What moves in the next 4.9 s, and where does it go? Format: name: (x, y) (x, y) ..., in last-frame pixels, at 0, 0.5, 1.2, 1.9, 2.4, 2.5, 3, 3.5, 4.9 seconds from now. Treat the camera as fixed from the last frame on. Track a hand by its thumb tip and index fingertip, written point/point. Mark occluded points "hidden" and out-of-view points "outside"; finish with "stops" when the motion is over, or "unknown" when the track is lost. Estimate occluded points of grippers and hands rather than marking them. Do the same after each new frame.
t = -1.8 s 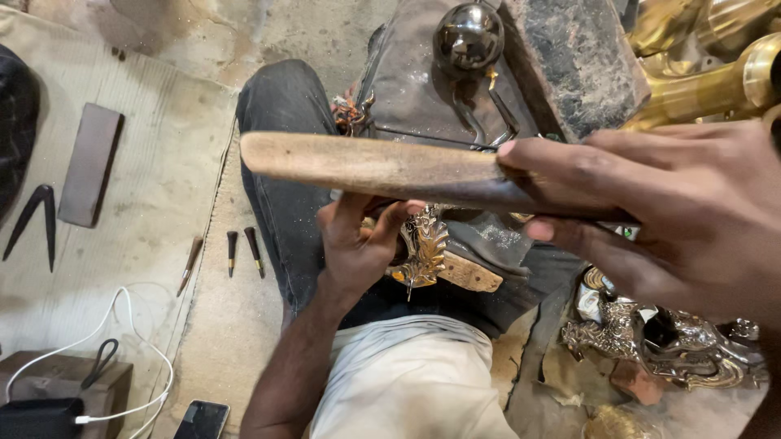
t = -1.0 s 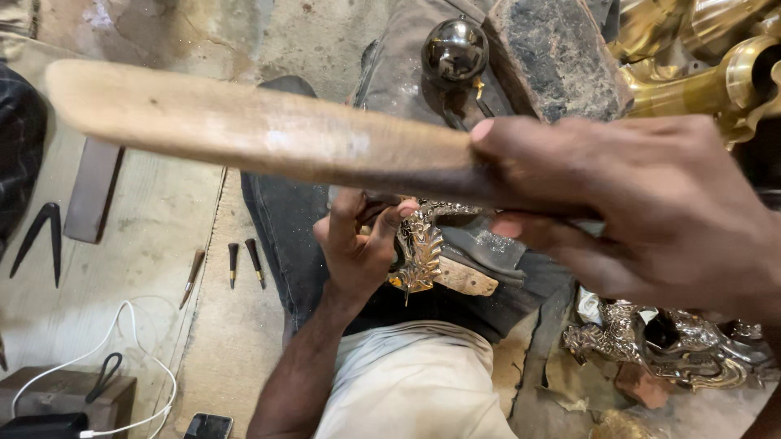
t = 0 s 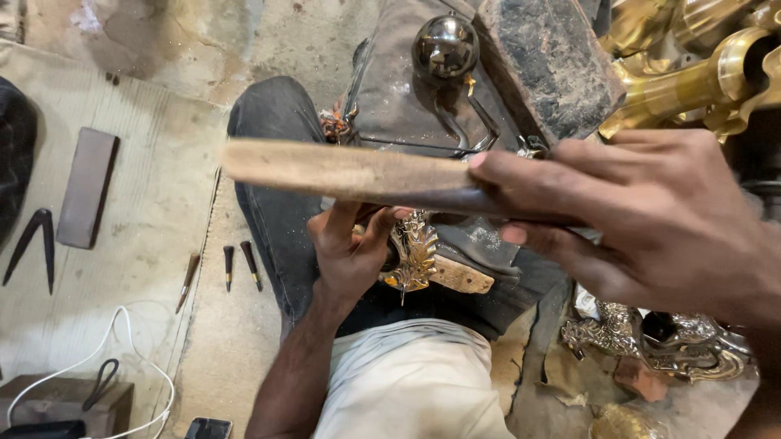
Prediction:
flat wooden mallet stick: (409, 179) (671, 41) (516, 22) (417, 126) (416, 125) (411, 85) (413, 123) (530, 7) (373, 45)
dark metal engraving chisel: hidden (362, 170) (400, 181) (405, 184) (404, 177) (402, 167) (402, 174) (393, 167) (389, 175)
left hand: (400, 209)/(387, 186) (388, 195)/(346, 136) (410, 196)/(390, 152) (410, 188)/(403, 155) (414, 189)/(401, 153) (408, 188)/(393, 140) (412, 184)/(399, 149) (406, 186)/(381, 137) (405, 191)/(377, 144)
right hand: (523, 240)/(490, 169) (574, 132)/(610, 68) (502, 86)/(511, 34) (516, 71)/(503, 51) (519, 68)/(513, 53) (512, 68)/(513, 31) (509, 60)/(514, 55) (495, 79)/(507, 15) (481, 70)/(489, 24)

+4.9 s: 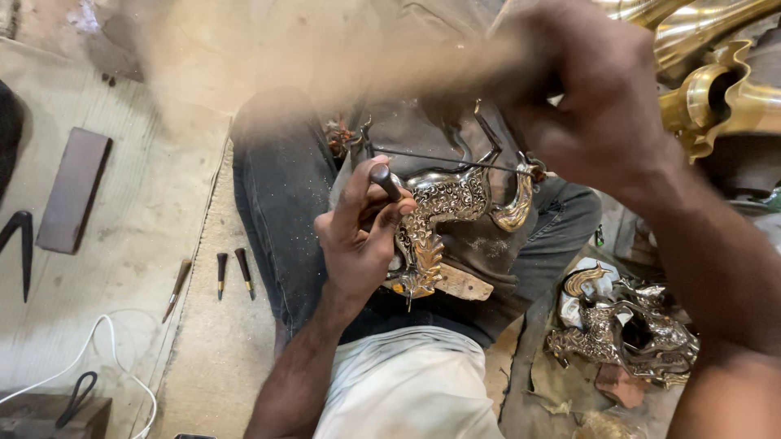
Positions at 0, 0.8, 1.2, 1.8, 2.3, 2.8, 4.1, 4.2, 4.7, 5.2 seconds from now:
flat wooden mallet stick: (384, 61) (397, 132) (401, 84) (402, 99) (396, 104) (397, 113) (489, 108) (449, 147) (439, 150) (536, 85)
dark metal engraving chisel: (389, 185) (393, 190) (392, 189) (394, 192) (392, 191) (391, 191) (408, 186) (407, 189) (413, 190) (417, 183)
left hand: (403, 201)/(379, 155) (401, 201)/(378, 156) (406, 202)/(384, 161) (403, 203)/(389, 161) (400, 205)/(389, 161) (400, 206)/(391, 165) (393, 206)/(404, 158) (388, 207)/(408, 155) (400, 200)/(418, 170) (395, 202)/(415, 159)
right hand: (485, 89)/(495, 48) (518, 105)/(516, 71) (508, 107)/(510, 83) (511, 117)/(513, 70) (502, 113)/(504, 68) (513, 128)/(514, 88) (536, 214)/(548, 144) (532, 211)/(527, 153) (527, 222)/(514, 151) (552, 214)/(553, 153)

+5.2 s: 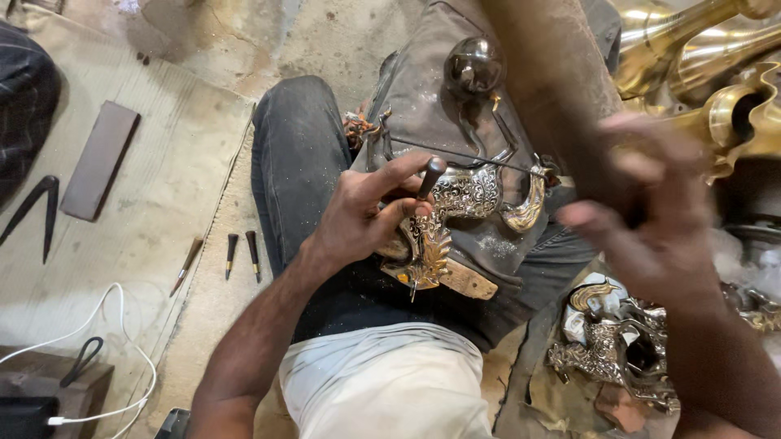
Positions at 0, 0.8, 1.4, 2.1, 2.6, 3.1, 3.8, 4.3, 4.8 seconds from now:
flat wooden mallet stick: (555, 91) (474, 160) (484, 148) (496, 157) (504, 157) (561, 95) (446, 143) (508, 87) (433, 149)
dark metal engraving chisel: (430, 182) (431, 188) (437, 184) (438, 183) (420, 176) (420, 176) (416, 177) stops
left hand: (406, 199)/(429, 157) (412, 203)/(434, 155) (418, 201)/(444, 154) (404, 196)/(445, 152) (415, 196)/(425, 153) (411, 194)/(422, 151) (409, 193)/(420, 147) (405, 194)/(418, 157) (407, 193)/(416, 148)
right hand: (562, 221)/(568, 160) (563, 233)/(584, 178) (551, 235)/(561, 172) (579, 256)/(598, 198) (565, 266)/(605, 198) (562, 203)/(589, 133) (545, 224)/(546, 170) (589, 212)/(614, 137) (544, 228)/(537, 166)

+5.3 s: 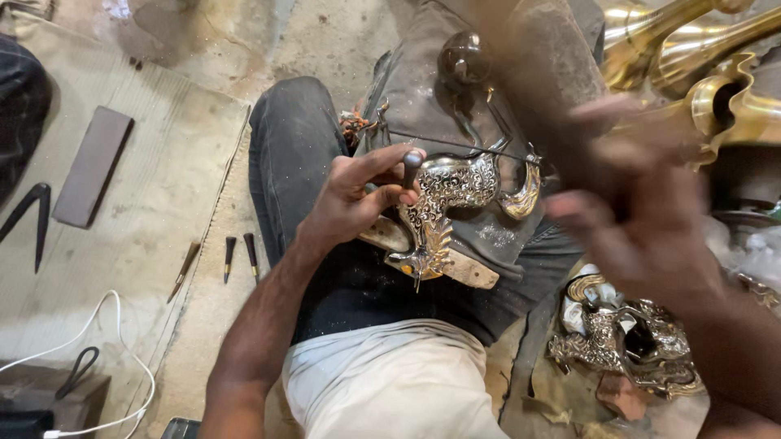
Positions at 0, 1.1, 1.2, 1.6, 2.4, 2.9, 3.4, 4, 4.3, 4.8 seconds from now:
flat wooden mallet stick: (537, 91) (476, 105) (427, 144) (491, 89) (426, 166) (639, 73) (558, 39) (460, 75) (460, 71) (566, 32)
dark metal engraving chisel: (410, 173) (404, 176) (401, 179) (400, 176) (397, 185) (358, 156) (385, 180) (389, 177) (385, 178) (382, 183)
left hand: (404, 189)/(415, 148) (402, 194)/(411, 157) (396, 196)/(404, 155) (394, 190)/(410, 158) (394, 188)/(406, 172) (380, 179)/(367, 146) (387, 195)/(388, 164) (397, 196)/(393, 164) (392, 194)/(386, 160) (390, 201)/(387, 168)
right hand: (563, 199)/(565, 137) (548, 217)/(553, 191) (539, 215)/(522, 190) (540, 220)/(560, 138) (531, 254)/(522, 176) (562, 178)/(595, 104) (533, 93)/(545, 56) (571, 87)/(540, 70) (576, 71)/(555, 48) (540, 78)/(552, 72)

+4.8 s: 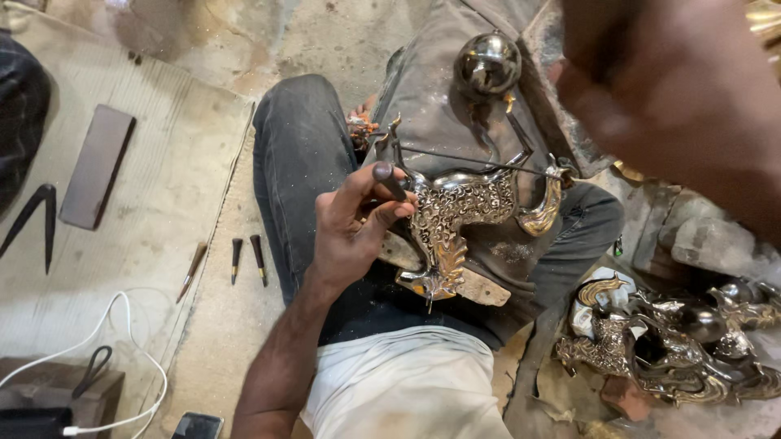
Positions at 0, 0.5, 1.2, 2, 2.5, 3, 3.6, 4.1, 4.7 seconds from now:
flat wooden mallet stick: (598, 30) (488, 25) (582, 172) (478, 129) (473, 126) (497, 97) (499, 128) (508, 123) (562, 54)
dark metal engraving chisel: (392, 184) (393, 188) (303, 157) (419, 170) (424, 172) (425, 166) (426, 167) stops
left hand: (399, 202)/(397, 169) (398, 206)/(397, 174) (345, 182)/(305, 138) (436, 192)/(418, 141) (435, 195)/(421, 141) (434, 194)/(420, 133) (436, 197)/(423, 136) (440, 199)/(424, 134) (437, 198)/(429, 133)
right hand: (565, 79)/(579, 75) (581, 92)/(581, 45) (502, 232)/(515, 208) (590, 213)/(590, 117) (566, 181)/(528, 116) (561, 148)/(557, 48) (602, 190)/(562, 122) (610, 196)/(579, 127) (617, 175)/(592, 92)

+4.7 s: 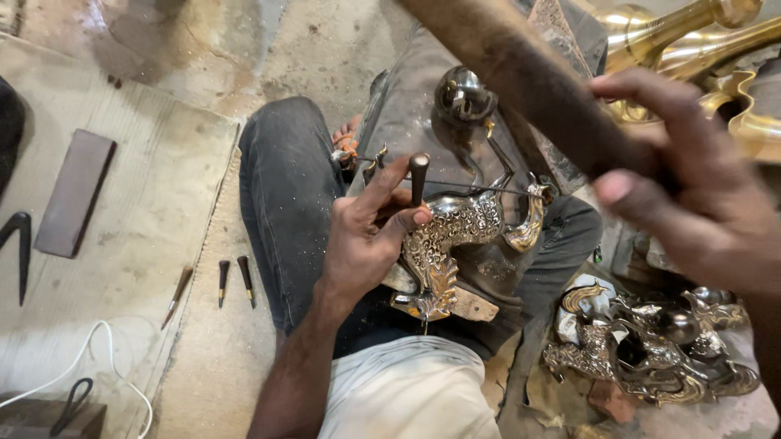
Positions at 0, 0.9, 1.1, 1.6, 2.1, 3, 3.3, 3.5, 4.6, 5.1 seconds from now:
flat wooden mallet stick: (537, 79) (490, 148) (478, 158) (480, 101) (460, 161) (437, 178) (437, 189) (436, 189) (628, 164) (640, 186)
dark metal engraving chisel: (417, 182) (417, 187) (416, 192) (408, 201) (410, 203) (407, 214) (405, 218) (406, 218) (297, 167) (396, 139)
left hand: (423, 214)/(413, 151) (426, 220)/(416, 159) (423, 217)/(416, 159) (413, 226)/(411, 174) (413, 230)/(408, 173) (408, 225)/(416, 190) (406, 230)/(412, 185) (408, 228)/(417, 191) (327, 185)/(303, 146) (408, 187)/(407, 128)
right hand: (593, 192)/(566, 114) (579, 217)/(558, 151) (574, 227)/(554, 155) (578, 224)/(563, 137) (556, 234)/(530, 148) (559, 244)/(542, 180) (557, 247)/(541, 170) (558, 250)/(535, 180) (537, 273)/(554, 240) (525, 268)/(558, 231)

